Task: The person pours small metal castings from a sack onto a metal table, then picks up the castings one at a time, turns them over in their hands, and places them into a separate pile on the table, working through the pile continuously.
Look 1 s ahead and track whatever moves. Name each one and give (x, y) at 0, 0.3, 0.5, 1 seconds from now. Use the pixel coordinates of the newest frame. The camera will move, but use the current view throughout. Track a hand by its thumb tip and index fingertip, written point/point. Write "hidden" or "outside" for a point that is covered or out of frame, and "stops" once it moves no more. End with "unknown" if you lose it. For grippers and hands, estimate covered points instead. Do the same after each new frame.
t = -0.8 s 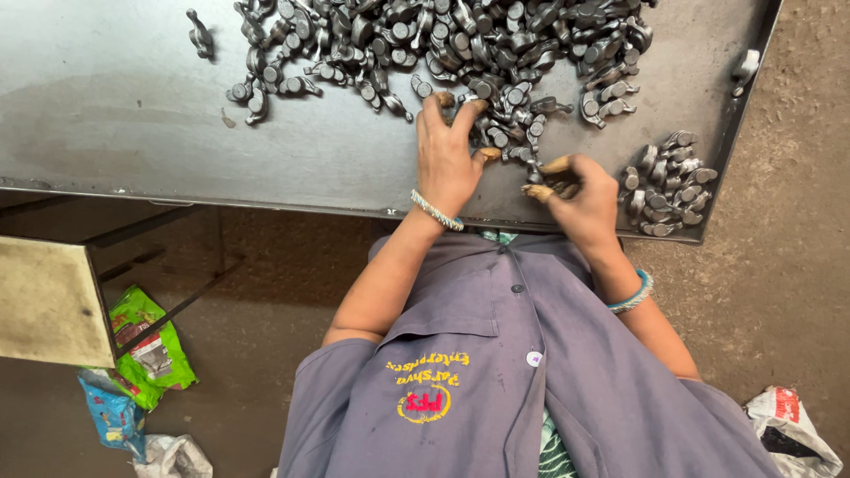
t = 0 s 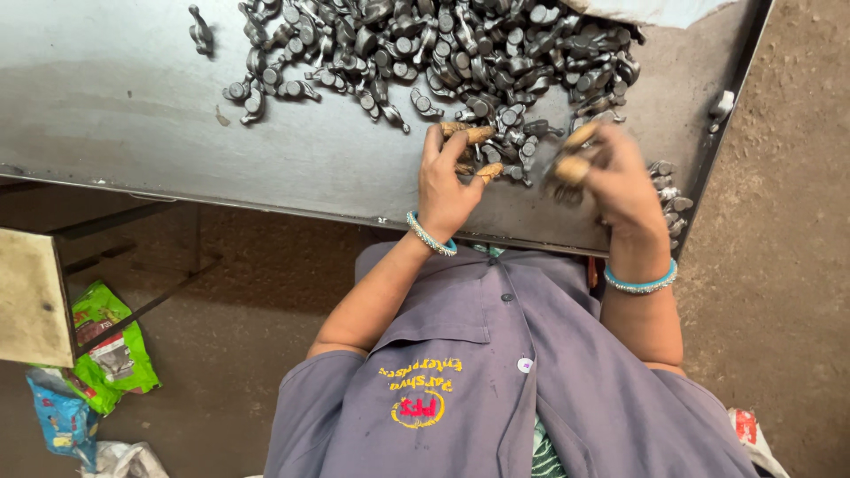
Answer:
small metal casting: (542, 129) (542, 129) (548, 134) (565, 172)
small metal casting: (527, 159) (527, 159) (527, 159) (538, 194)
left hand: (481, 173)/(471, 137) (487, 172)/(474, 139) (500, 175)/(484, 140) (531, 199)/(516, 140)
right hand: (569, 161)/(576, 140) (557, 138)/(571, 112) (559, 143)/(569, 129) (562, 173)/(565, 150)

